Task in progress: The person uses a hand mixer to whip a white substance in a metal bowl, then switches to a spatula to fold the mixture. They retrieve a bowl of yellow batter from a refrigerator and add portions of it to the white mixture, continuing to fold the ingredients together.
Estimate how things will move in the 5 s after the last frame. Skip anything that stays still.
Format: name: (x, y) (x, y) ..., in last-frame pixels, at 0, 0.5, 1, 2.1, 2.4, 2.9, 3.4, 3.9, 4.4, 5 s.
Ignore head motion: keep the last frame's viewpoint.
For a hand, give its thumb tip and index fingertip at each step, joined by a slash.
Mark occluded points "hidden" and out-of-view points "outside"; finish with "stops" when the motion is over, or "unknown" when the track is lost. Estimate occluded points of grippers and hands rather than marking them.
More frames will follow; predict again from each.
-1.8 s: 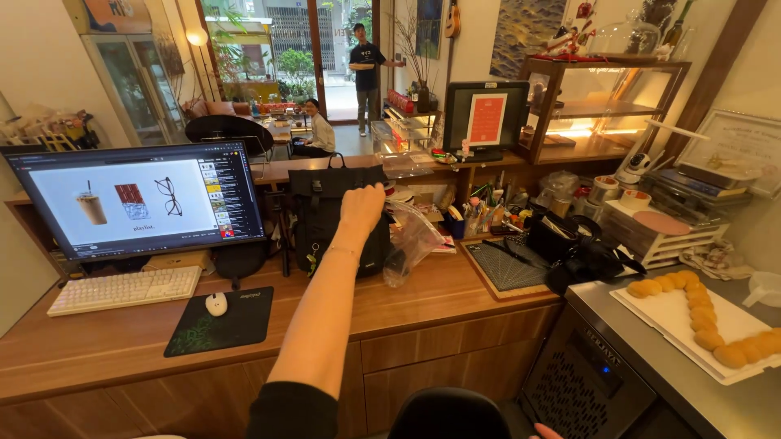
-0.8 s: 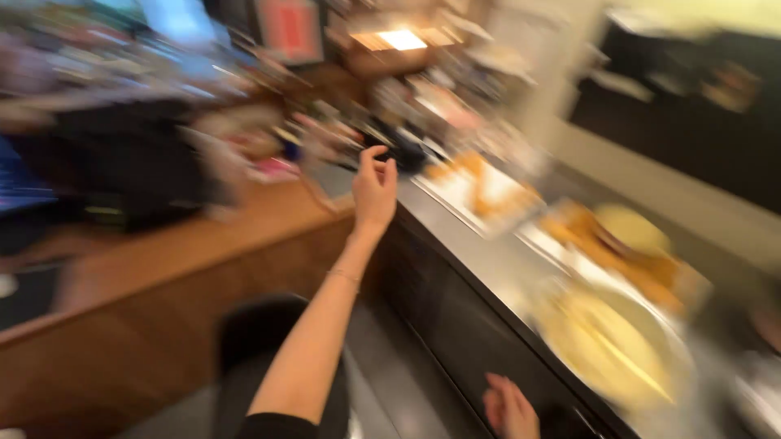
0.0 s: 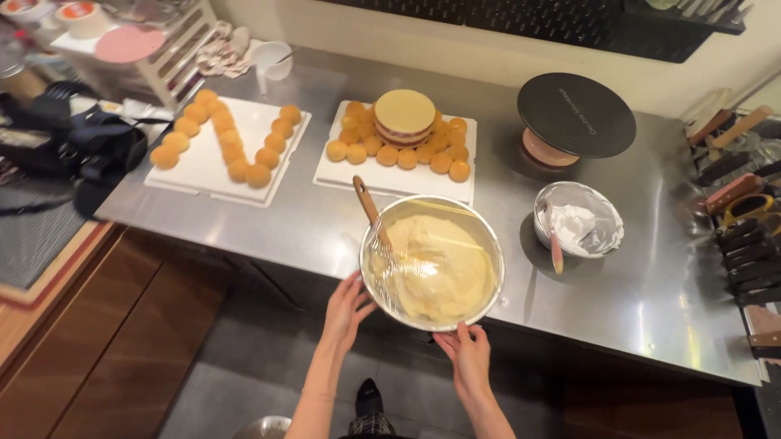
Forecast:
large metal bowl of yellow batter: (432, 262) (441, 247) stops
clear plastic wrap: (427, 262) (439, 252) (438, 253) (439, 244) (438, 242) (441, 244) (447, 248) stops
wooden-handled spatula: (372, 213) (370, 231) (373, 231) (373, 231) (383, 235) (387, 226) stops
pink silicone spatula: (555, 246) (555, 246) (555, 246) (555, 246) (555, 246) (555, 246) (590, 237) (617, 270) (646, 280) (633, 270)
left hand: (359, 282)/(361, 272) (406, 308)/(412, 305) (406, 309)/(408, 301) (343, 233)/(334, 227) (373, 218)/(369, 213) (365, 211)/(351, 203) (550, 253)/(549, 256) (533, 236)/(526, 236) (543, 243)/(534, 237) (545, 237)/(536, 231)
right hand: (463, 319)/(458, 327) (498, 302)/(485, 303) (431, 331)/(425, 334) (453, 263)/(466, 249) (439, 252)/(442, 250) (501, 243)/(503, 240) (603, 241)/(587, 234) (638, 298)/(638, 282) (739, 306)/(674, 281) (679, 291)/(671, 309)

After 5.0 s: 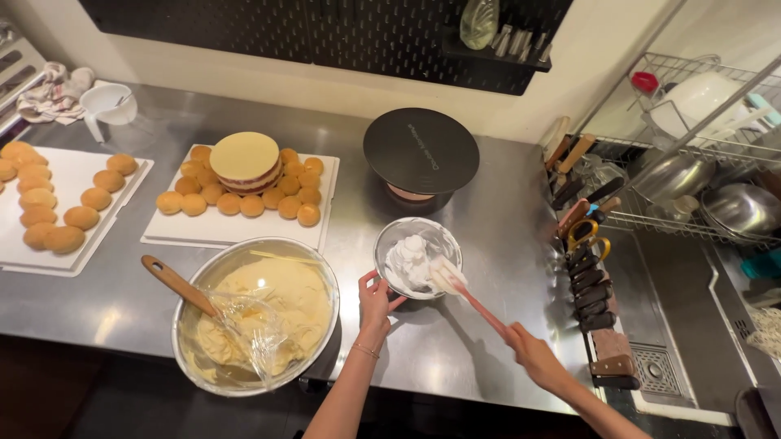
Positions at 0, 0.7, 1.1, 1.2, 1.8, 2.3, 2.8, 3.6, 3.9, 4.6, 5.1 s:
large metal bowl of yellow batter: (256, 317) (256, 317) (256, 317) (256, 317) (256, 310) (242, 309) (241, 310) (242, 307) stops
pink silicone spatula: (476, 305) (373, 218) (259, 295) (257, 289) (237, 360) (242, 362) (228, 360) (407, 298) (433, 278) (241, 335) (249, 366)
left hand: (385, 280)/(380, 272) (261, 330)/(252, 317) outside outside (150, 330)/(182, 323) (142, 336)/(171, 324) (137, 338)/(172, 322) (236, 419)/(239, 433) (331, 402)/(337, 414) (136, 323)/(161, 319) (160, 313)/(190, 316)
right hand: (508, 327)/(507, 345) (422, 248)/(414, 261) (306, 309)/(303, 326) (302, 305)/(304, 326) (288, 386)/(266, 375) (256, 372)/(264, 372) (247, 377)/(257, 376) (415, 350)/(417, 345) (452, 305)/(458, 305) (286, 353)/(285, 343) (270, 387)/(268, 373)

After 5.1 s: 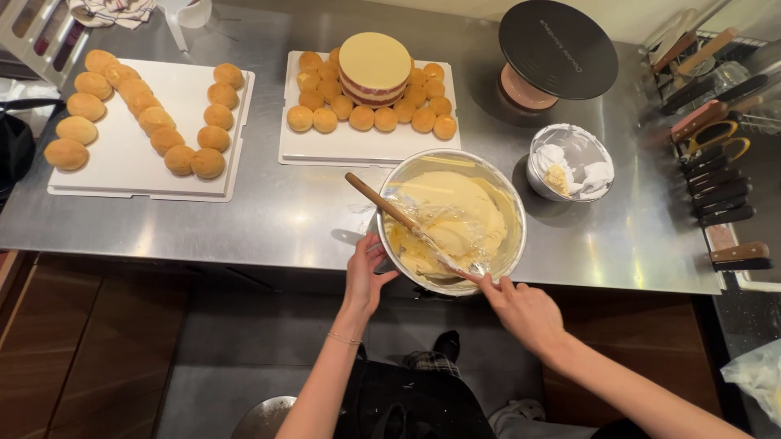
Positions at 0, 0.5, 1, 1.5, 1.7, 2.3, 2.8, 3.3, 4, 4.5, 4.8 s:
pink silicone spatula: (470, 277) (451, 282) (491, 277) (607, 216) (618, 224) (622, 197) (687, 216) (517, 253) (476, 280) (449, 272) (440, 266)
left hand: (374, 235)/(387, 237) (368, 239)/(385, 236) (358, 279)/(373, 276) (545, 210)/(565, 227) (517, 203)/(550, 211) (522, 209)/(558, 205) (523, 212)/(562, 203) (529, 301)/(545, 313) (399, 266)/(401, 266) (404, 270)/(401, 266) (405, 273)/(403, 268)
right hand: (498, 293)/(488, 282) (472, 293)/(469, 289) (522, 302)/(507, 296) (632, 238)/(630, 238) (647, 245)/(641, 240) (646, 214)/(639, 224) (732, 224)/(715, 238) (557, 261)/(557, 249) (506, 296)/(493, 287) (475, 294)/(463, 284) (463, 277)/(462, 277)

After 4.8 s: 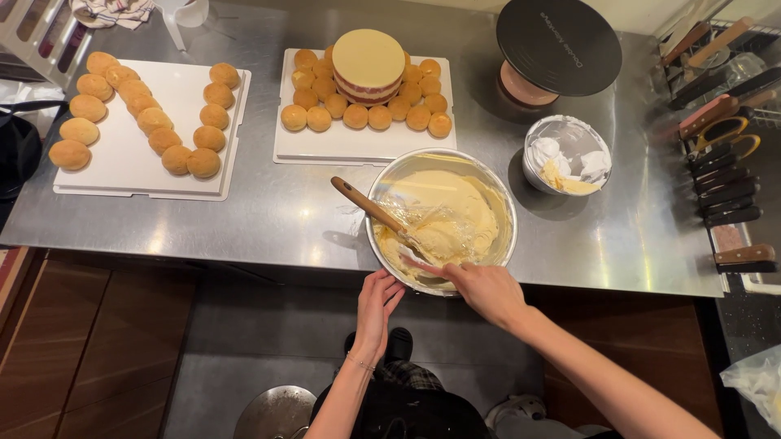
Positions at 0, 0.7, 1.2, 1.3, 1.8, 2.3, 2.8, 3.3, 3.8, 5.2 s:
clear plastic wrap: (443, 219) (443, 219) (443, 219) (443, 219) (443, 219) (443, 219) (443, 219) (443, 219) (443, 219) (426, 226)
wooden-handled spatula: (375, 210) (375, 210) (375, 210) (375, 210) (375, 210) (375, 210) (375, 210) (375, 210) (375, 210) (354, 205)
pink silicone spatula: (431, 268) (451, 274) (612, 210) (638, 200) (618, 200) (688, 177) (640, 211) (635, 176) (622, 187) (640, 190)
small metal bowl of white meringue: (566, 156) (566, 156) (566, 156) (566, 156) (561, 160) (566, 160) (589, 180) (590, 178) (585, 179) (576, 179)
left hand: (392, 276)/(393, 270) (370, 287)/(380, 275) (457, 324)/(464, 340) (515, 300)/(527, 319) (529, 182)/(510, 179) (533, 188)/(517, 176) (550, 207)/(538, 191) (557, 210)/(540, 198) (551, 210)/(532, 201) (392, 290)/(399, 292)
right hand: (453, 280)/(453, 279) (480, 287)/(470, 277) (628, 262)/(626, 252) (645, 238)/(646, 225) (648, 219)/(632, 206) (728, 184)/(717, 179) (653, 207)/(657, 224) (644, 179)/(647, 194) (633, 195)/(635, 190) (492, 279)/(479, 275)

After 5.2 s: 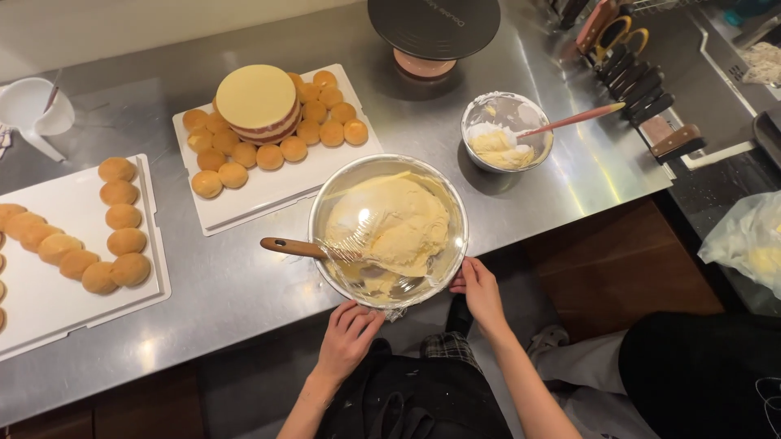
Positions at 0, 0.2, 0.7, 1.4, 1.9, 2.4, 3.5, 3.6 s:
pink silicone spatula: (567, 121) (567, 121) (567, 121) (549, 148) (579, 171) outside outside outside
small metal bowl of white meringue: (506, 133) (506, 133) (506, 133) (531, 122) (541, 148) (679, 300) outside outside
left hand: (375, 315)/(382, 315) (377, 319)/(382, 312) (404, 333)/(402, 327) (509, 131)/(480, 131) (523, 150)/(495, 147) (591, 287)/(621, 247) outside/(548, 409) outside/(541, 405)
right hand: (467, 261)/(453, 261) (472, 259)/(457, 258) (525, 222)/(514, 223) (579, 156)/(566, 158) (596, 185)/(599, 183) outside outside outside

